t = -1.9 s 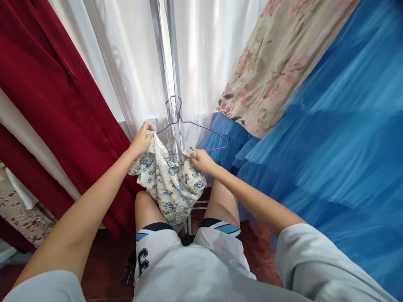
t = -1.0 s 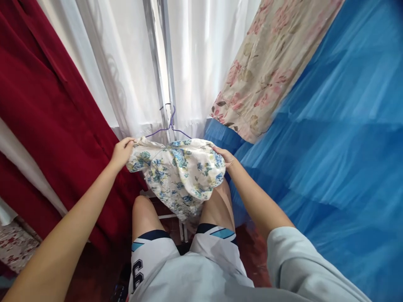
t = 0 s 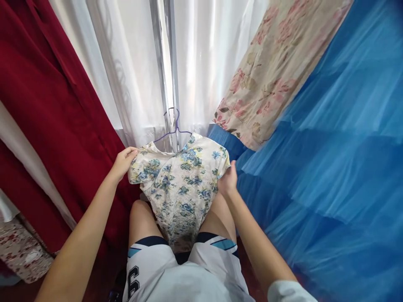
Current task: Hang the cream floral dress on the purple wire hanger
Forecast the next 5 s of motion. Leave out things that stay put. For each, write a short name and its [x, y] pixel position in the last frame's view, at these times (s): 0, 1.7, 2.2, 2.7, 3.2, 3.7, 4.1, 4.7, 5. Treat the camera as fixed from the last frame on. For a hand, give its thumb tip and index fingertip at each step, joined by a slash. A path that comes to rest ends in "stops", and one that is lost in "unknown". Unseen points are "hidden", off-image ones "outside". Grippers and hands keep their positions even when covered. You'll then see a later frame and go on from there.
cream floral dress: [179, 186] hidden [170, 192] [158, 184] [169, 181] [168, 181] [170, 184] [171, 189] [169, 177]
purple wire hanger: [175, 138] hidden hidden [164, 140] stops
right hand: [225, 158]/[213, 155] [219, 242]/[208, 219] [196, 215]/[192, 205] [175, 198]/[178, 203] [177, 206]/[181, 215] [174, 184]/[181, 194] [167, 142]/[170, 150] [169, 149]/[174, 154] [175, 172]/[180, 174]

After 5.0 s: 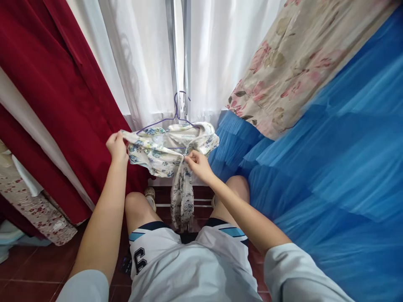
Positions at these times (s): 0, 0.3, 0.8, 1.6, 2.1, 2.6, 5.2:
cream floral dress: [178, 164] [190, 172] [187, 204] [184, 172] [180, 163] [184, 172] [188, 173]
left hand: [123, 133]/[126, 135] [159, 161]/[160, 163] [197, 167]/[196, 166] [157, 167]/[161, 166] [138, 132]/[142, 131] [151, 137]/[150, 140] [171, 172]/[167, 165]
right hand: [184, 159]/[189, 162] [197, 176]/[200, 180] [190, 184]/[186, 184] [193, 128]/[193, 130] [196, 125]/[196, 127] [224, 136]/[216, 144] [223, 147]/[216, 132]

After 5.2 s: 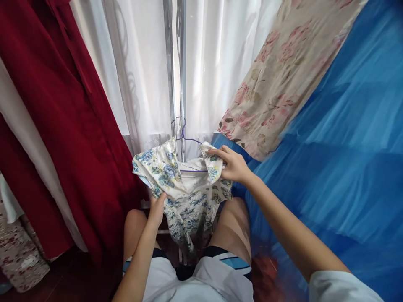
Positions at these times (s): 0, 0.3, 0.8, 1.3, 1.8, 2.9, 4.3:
cream floral dress: [184, 195] [183, 197] [176, 198] [188, 189] [188, 191] [187, 193] [194, 223]
right hand: [217, 169]/[209, 154] [207, 180]/[201, 168] [186, 217]/[185, 211] [186, 218]/[187, 220] [184, 173]/[180, 170] [188, 153]/[188, 158] [204, 188]/[186, 203]

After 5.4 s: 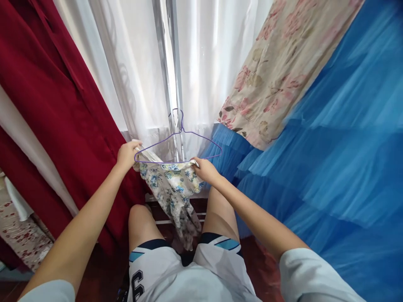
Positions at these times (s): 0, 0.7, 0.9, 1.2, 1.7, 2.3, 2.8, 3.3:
cream floral dress: [173, 191] [169, 189] [168, 191] [157, 191] [167, 194] [187, 183] [193, 185] [187, 188]
left hand: [138, 155]/[144, 154] [129, 158]/[137, 160] [126, 165]/[136, 165] [119, 158]/[127, 159] [156, 143]/[159, 137] [159, 142]/[154, 151] [161, 146]/[162, 150] [144, 155]/[145, 155]
right hand: [195, 166]/[191, 163] [192, 164]/[193, 167] [192, 164]/[192, 167] [189, 166]/[191, 170] [191, 173]/[192, 177] [228, 151]/[227, 148] unknown

